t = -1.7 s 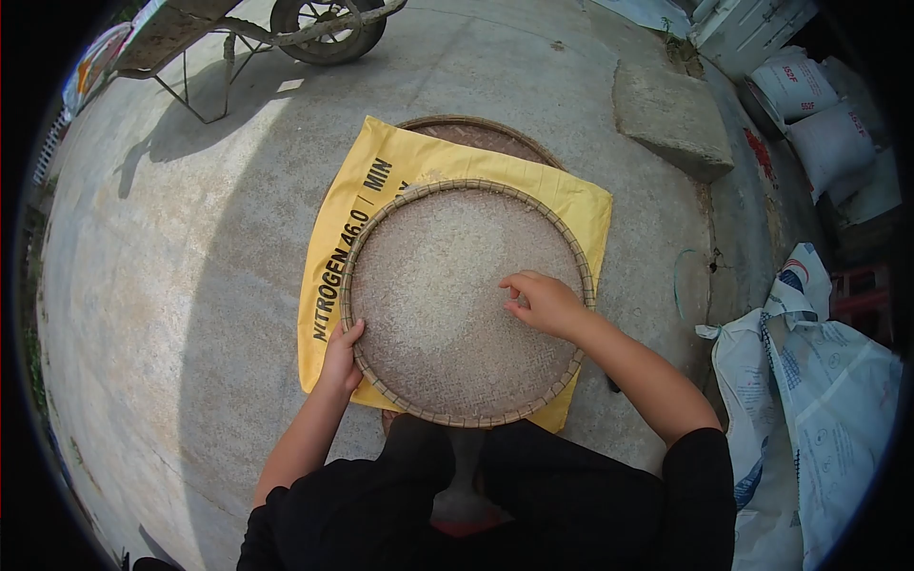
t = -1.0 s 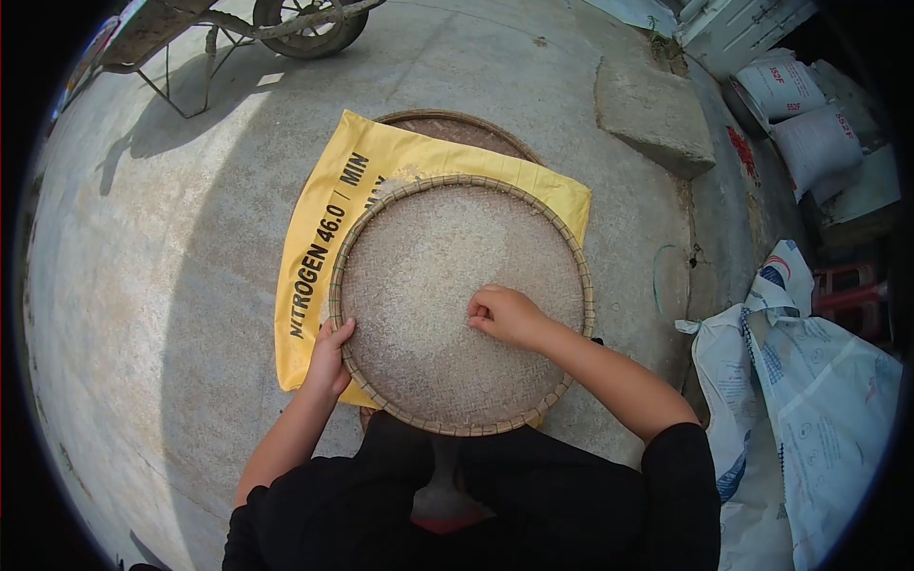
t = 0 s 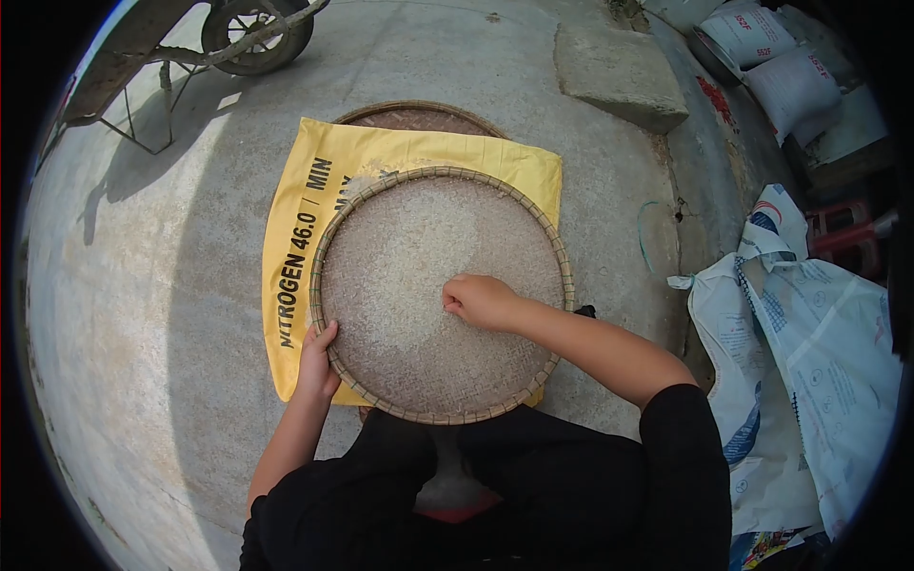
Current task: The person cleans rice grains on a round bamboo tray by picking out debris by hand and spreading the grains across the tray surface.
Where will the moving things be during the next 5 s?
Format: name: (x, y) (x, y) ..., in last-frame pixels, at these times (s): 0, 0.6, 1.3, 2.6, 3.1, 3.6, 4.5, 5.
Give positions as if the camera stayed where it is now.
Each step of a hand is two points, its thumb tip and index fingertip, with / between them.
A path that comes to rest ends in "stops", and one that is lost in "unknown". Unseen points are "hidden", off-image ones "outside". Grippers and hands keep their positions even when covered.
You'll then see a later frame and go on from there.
round woven bamboo tray with rice: (443, 294) (386, 278) (431, 278) (418, 273) (405, 276) (418, 273) (408, 272) (421, 282)
left hand: (335, 323)/(340, 311) (292, 320)/(294, 308) (319, 313)/(322, 299) (311, 310)/(315, 297) (304, 313)/(308, 301) (311, 308)/(315, 296) (306, 311)/(310, 299) (316, 308)/(322, 296)
right hand: (452, 309)/(454, 305) (512, 283)/(517, 273) (437, 289)/(436, 284) (427, 303)/(430, 297) (560, 300)/(560, 292) (412, 279)/(415, 272) (464, 283)/(467, 271) (421, 280)/(424, 276)

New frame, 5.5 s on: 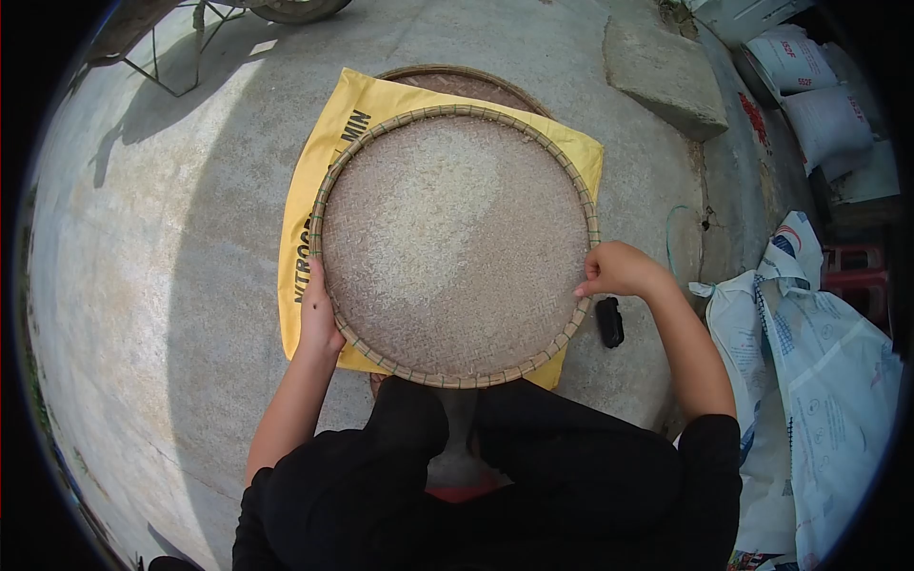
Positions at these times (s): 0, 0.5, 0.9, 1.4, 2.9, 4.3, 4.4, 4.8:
round woven bamboo tray with rice: (456, 246) (460, 253) (464, 261) (470, 267) hidden (468, 262) (468, 261) (457, 256)
right hand: (589, 299)/(605, 289) (586, 220)/(574, 235) (524, 224)/(528, 205) (466, 233)/(471, 229) (485, 221)/(491, 219) (483, 225)/(480, 226) (485, 226)/(482, 226) (551, 245)/(552, 244)

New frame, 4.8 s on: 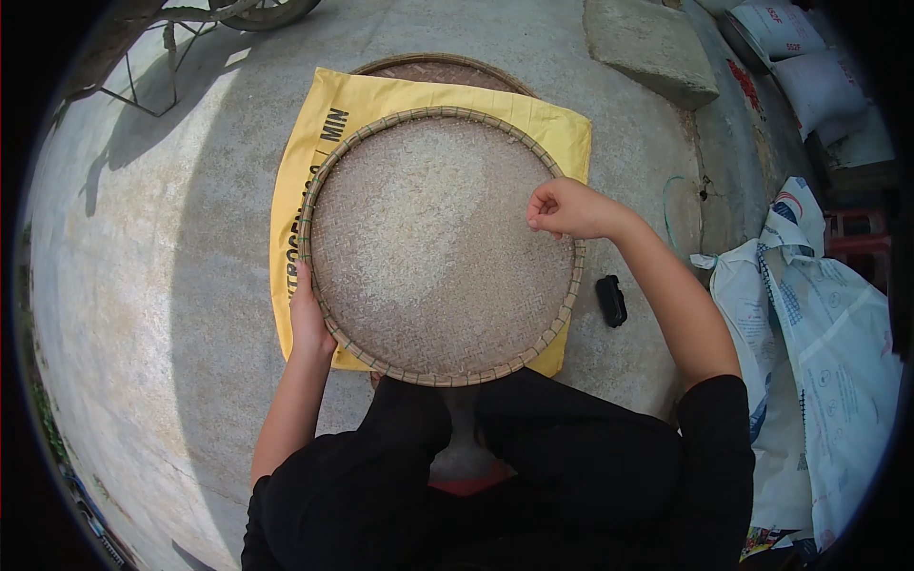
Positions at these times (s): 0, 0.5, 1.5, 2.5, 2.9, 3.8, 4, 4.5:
round woven bamboo tray with rice: (441, 246) (425, 238) (429, 238) (425, 238) (425, 242) (431, 231) (447, 245) (479, 232)
left hand: (299, 263)/(326, 253) (287, 263)/(314, 251) (288, 265)/(316, 253) (287, 266)/(314, 254) (283, 271)/(311, 259) (283, 264)/(313, 250) (291, 256)/(323, 245) (356, 189)/(356, 169)
right hand: (536, 227)/(537, 225) (548, 232)/(550, 219) (556, 237)/(557, 233) (580, 239)/(584, 230) (517, 281)/(522, 268) (579, 216)/(570, 219) (584, 209)/(563, 211) (605, 250)/(583, 242)

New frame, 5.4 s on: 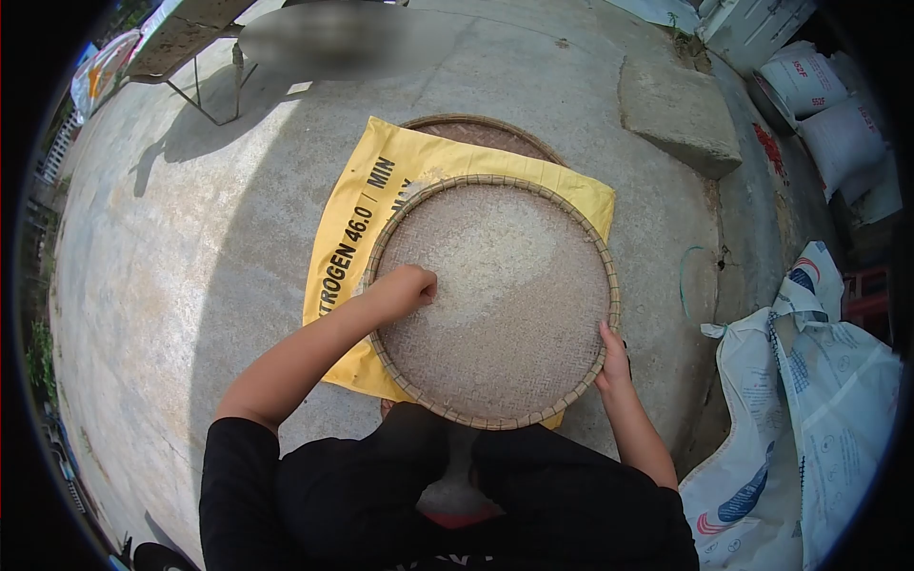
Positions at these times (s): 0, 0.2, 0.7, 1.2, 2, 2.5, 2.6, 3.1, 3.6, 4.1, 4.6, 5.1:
left hand: (427, 299)/(428, 292) (407, 283)/(404, 279) (364, 270)/(362, 268) (421, 314)/(424, 297) (367, 286)/(357, 274) (412, 319)/(407, 307) (412, 316)/(406, 309) (371, 293)/(365, 287) (402, 308)/(405, 288) (416, 319)/(417, 309) (356, 302)/(355, 294) (396, 325)/(403, 306)

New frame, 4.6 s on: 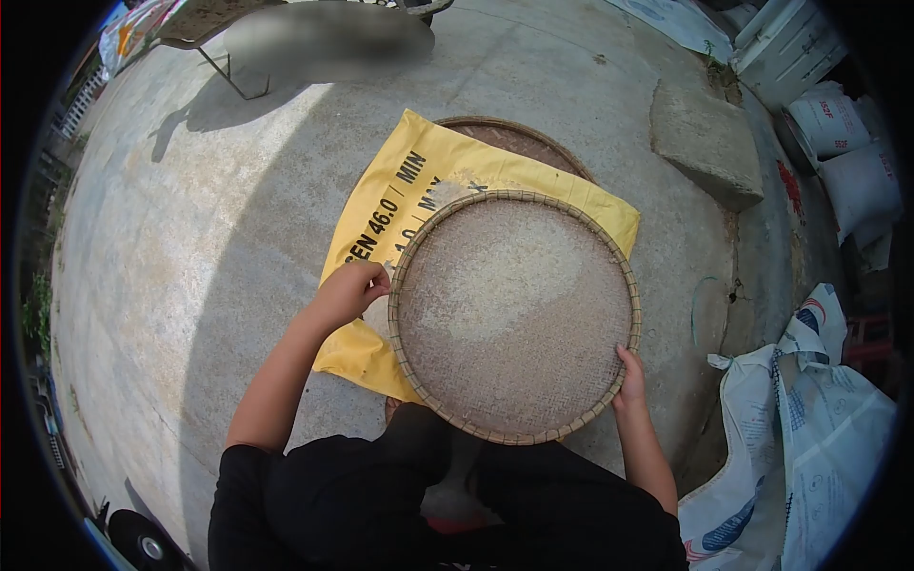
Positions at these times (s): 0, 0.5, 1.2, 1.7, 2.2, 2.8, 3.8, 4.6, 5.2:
left hand: (384, 299)/(383, 291) (422, 327)/(431, 308) (391, 308)/(385, 303) (430, 325)/(434, 307) (420, 330)/(417, 329) (447, 317)/(444, 298) (383, 285)/(379, 279) (483, 335)/(481, 329) (396, 279)/(386, 264)

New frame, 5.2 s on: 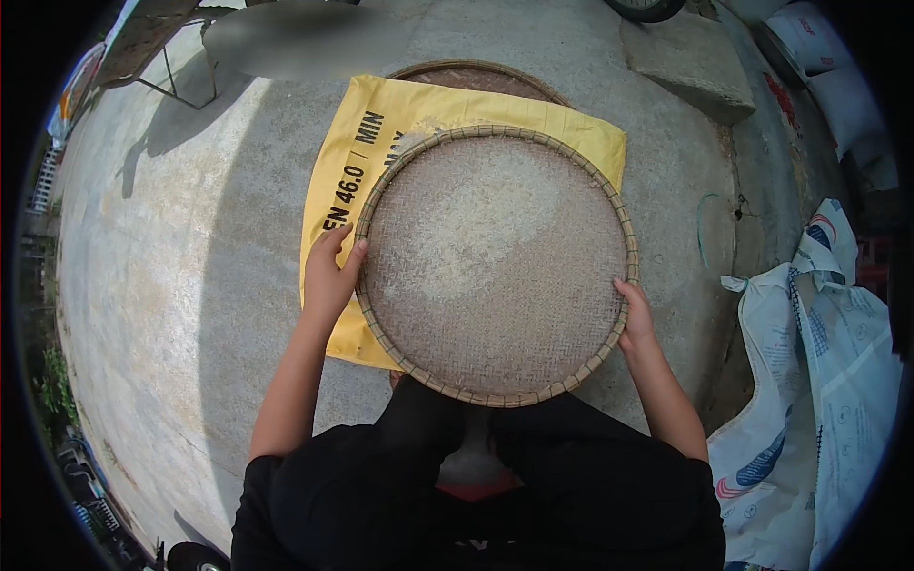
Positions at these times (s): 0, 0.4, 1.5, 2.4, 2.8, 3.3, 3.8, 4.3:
round woven bamboo tray with rice: (496, 266) (505, 264) (478, 249) (505, 274) (504, 273) (503, 282) (524, 271) (520, 199)
left hand: (360, 245)/(349, 232) (389, 251)/(399, 244) (356, 243)/(364, 231) unknown
right hand: (617, 278)/(607, 271) (639, 259)/(619, 258) (625, 240)/(615, 246) (615, 285)/(604, 287) (612, 296)/(602, 296) (613, 303)/(606, 305) (652, 307)/(637, 304) (716, 210)/(687, 205)

